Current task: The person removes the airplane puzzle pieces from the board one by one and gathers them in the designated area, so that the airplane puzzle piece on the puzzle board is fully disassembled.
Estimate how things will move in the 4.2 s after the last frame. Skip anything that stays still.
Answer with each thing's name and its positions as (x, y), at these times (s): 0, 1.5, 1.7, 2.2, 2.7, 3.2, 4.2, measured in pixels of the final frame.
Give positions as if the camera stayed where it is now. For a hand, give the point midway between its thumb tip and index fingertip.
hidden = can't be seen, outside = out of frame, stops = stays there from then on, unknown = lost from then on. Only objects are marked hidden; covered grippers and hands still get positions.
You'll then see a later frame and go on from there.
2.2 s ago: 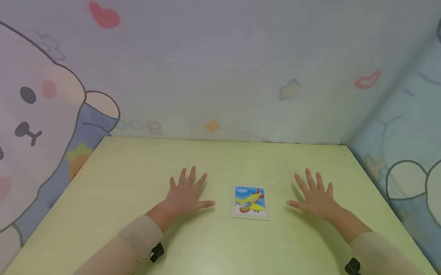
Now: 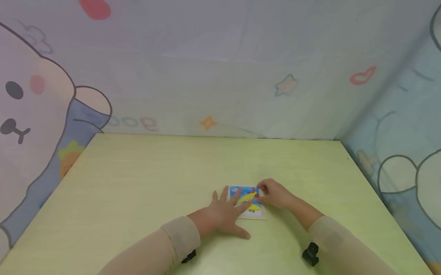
left hand: (248, 212) (242, 202) unknown
right hand: (253, 190) (253, 191) (253, 192) (253, 186) (253, 186) (253, 186) (259, 183)

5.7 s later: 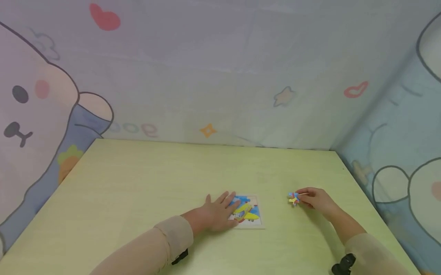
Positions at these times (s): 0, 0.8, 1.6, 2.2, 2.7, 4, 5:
puzzle piece with red and yellow airplane tail: (294, 199) (306, 201) (319, 203) stops
right hand: (290, 191) (302, 193) (315, 196) (316, 195) (315, 196) (249, 196) (245, 197)

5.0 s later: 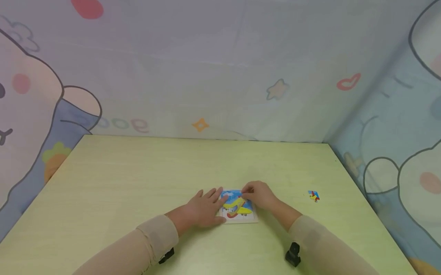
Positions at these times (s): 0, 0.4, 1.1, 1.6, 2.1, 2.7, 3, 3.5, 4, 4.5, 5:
blue sky puzzle piece with tabs: (236, 194) (236, 194) (235, 193) (236, 194) (236, 194) (235, 194) (237, 194) (248, 193) (267, 193) (282, 193) (289, 190)
right hand: (239, 191) (239, 191) (239, 190) (239, 190) (239, 190) (238, 190) (240, 190) (251, 188) (268, 187) (282, 187) (288, 184)

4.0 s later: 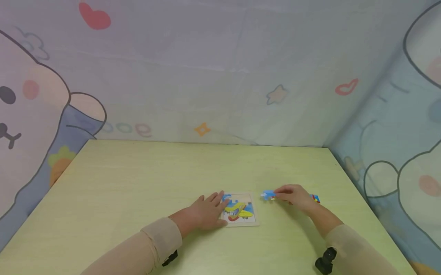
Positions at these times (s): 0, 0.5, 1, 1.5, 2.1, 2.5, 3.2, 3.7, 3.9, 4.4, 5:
blue sky puzzle piece with tabs: (268, 196) (283, 196) (290, 193) (296, 196) stops
right hand: (269, 190) (282, 190) (289, 187) (296, 191) (294, 194) (295, 194) (266, 189) (235, 193) (231, 193) stops

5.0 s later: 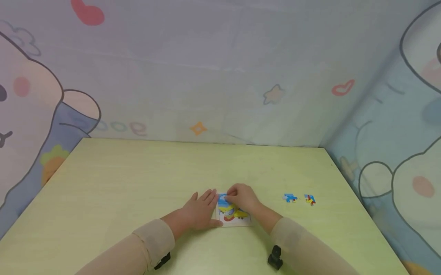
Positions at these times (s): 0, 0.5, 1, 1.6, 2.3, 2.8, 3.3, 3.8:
blue puzzle piece with white cloud: (223, 199) (223, 198) (223, 199) (223, 198) (222, 199) (223, 197) (228, 194) (238, 195)
right hand: (225, 192) (223, 193) (223, 195) (222, 195) (224, 195) (222, 190) (228, 187) (239, 188)

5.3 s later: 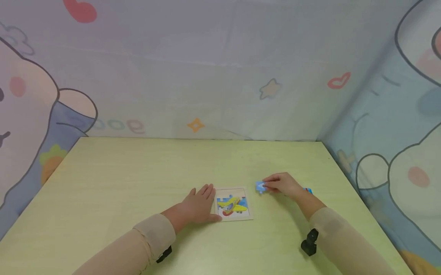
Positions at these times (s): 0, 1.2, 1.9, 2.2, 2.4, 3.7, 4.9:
right hand: (260, 180) (263, 183) (256, 183) (245, 191) (242, 194) (240, 198) (241, 194)

